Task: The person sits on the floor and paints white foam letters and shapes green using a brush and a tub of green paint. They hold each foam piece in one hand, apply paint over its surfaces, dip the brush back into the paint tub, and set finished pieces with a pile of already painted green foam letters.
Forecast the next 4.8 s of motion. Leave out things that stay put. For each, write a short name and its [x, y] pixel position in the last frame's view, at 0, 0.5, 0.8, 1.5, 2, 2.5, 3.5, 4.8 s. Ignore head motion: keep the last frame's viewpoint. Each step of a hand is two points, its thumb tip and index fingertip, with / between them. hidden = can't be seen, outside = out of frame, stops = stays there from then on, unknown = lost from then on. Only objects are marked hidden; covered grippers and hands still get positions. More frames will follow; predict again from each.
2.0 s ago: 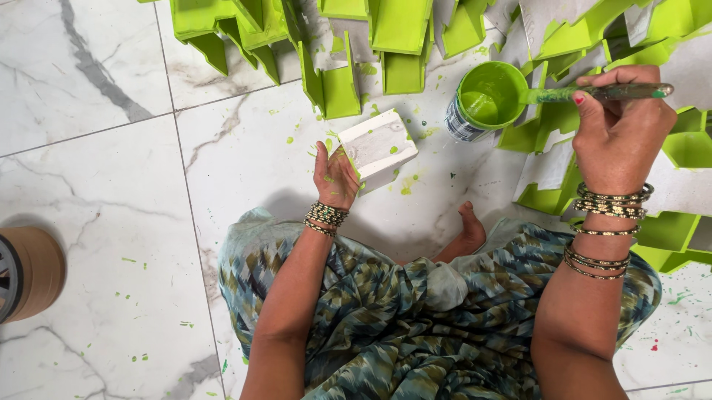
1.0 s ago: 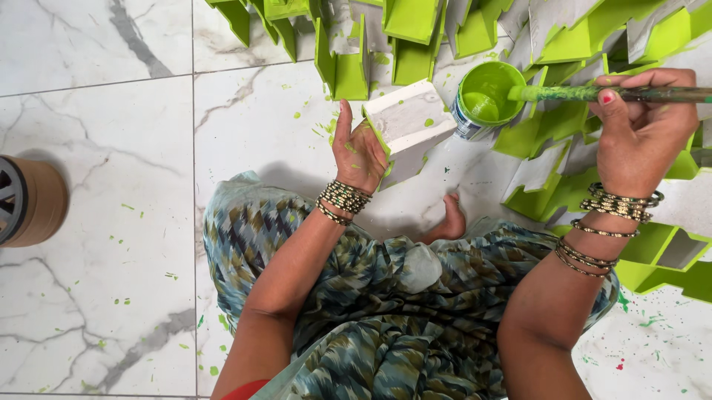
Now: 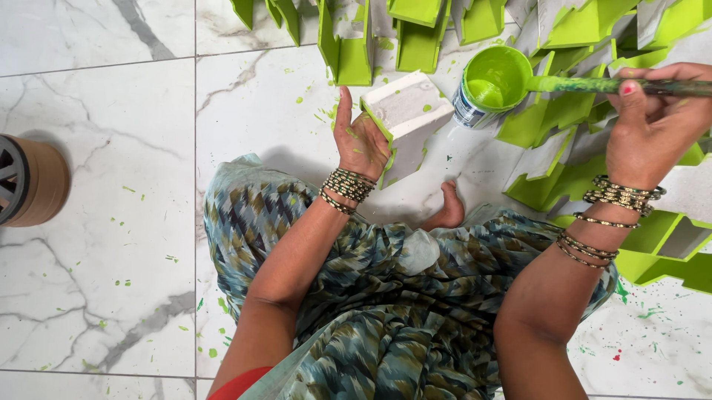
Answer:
white foam piece, partly painted green: [406, 118] [400, 119] [399, 120] [402, 108] [397, 106] [382, 100] [370, 93] [407, 107]
long paintbrush: [622, 87] [632, 75] [618, 85] [623, 85] [623, 85] [620, 76] [616, 82] [556, 109]
left hand: [339, 89]/[399, 96] [336, 93]/[397, 94] [335, 99]/[393, 101] [331, 88]/[394, 92] [316, 82]/[390, 86] [267, 102]/[329, 107] [257, 115]/[333, 84] [308, 111]/[388, 98]
right hand: [631, 88]/[657, 83] [655, 78]/[671, 75] [629, 84]/[657, 82] [639, 87]/[669, 80] [638, 87]/[667, 81] [667, 81]/[687, 76] [667, 83]/[679, 82] [641, 92]/[652, 78]

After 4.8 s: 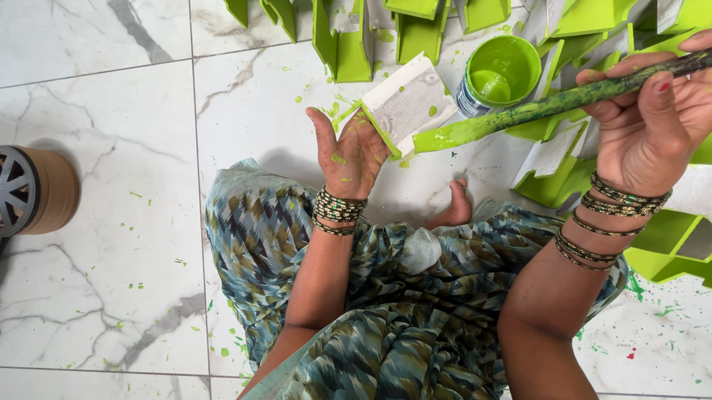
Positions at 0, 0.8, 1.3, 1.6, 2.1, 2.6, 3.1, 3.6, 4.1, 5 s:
white foam piece, partly painted green: [408, 104] [409, 105] [411, 105] [413, 105] [412, 106] [408, 109] [408, 110] [425, 118] [429, 120] [429, 123]
long paintbrush: [567, 100] [574, 100] [561, 99] [566, 108] [583, 99] [590, 89] [592, 96] [568, 110] [562, 102] [597, 86]
left hand: [305, 113]/[389, 94] [309, 117]/[390, 97] [310, 118]/[392, 96] [311, 118]/[394, 95] [307, 116]/[394, 94] [301, 118]/[389, 96] [298, 119]/[387, 95] [327, 125]/[410, 104] [330, 126]/[415, 107] [325, 122]/[414, 105]
right hand: [661, 81]/[673, 64] [660, 79]/[673, 67] [651, 81]/[665, 71] [659, 93]/[661, 79] [690, 89]/[668, 89] [710, 92]/[675, 89] outside/[689, 91] [677, 100]/[655, 93] [666, 91]/[651, 86] outside/[688, 100]

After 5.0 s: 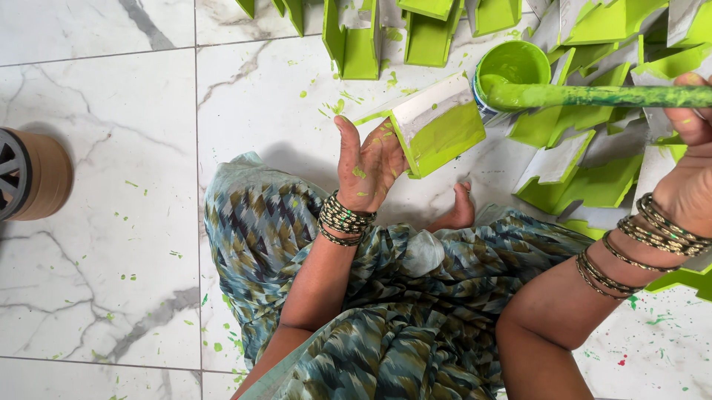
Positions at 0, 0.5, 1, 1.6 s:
long paintbrush: [603, 96] [594, 101] [574, 114] [587, 94]
right hand: outside/[691, 114] [708, 120]/[672, 116] [686, 113]/[648, 117] [703, 109]/[663, 105]

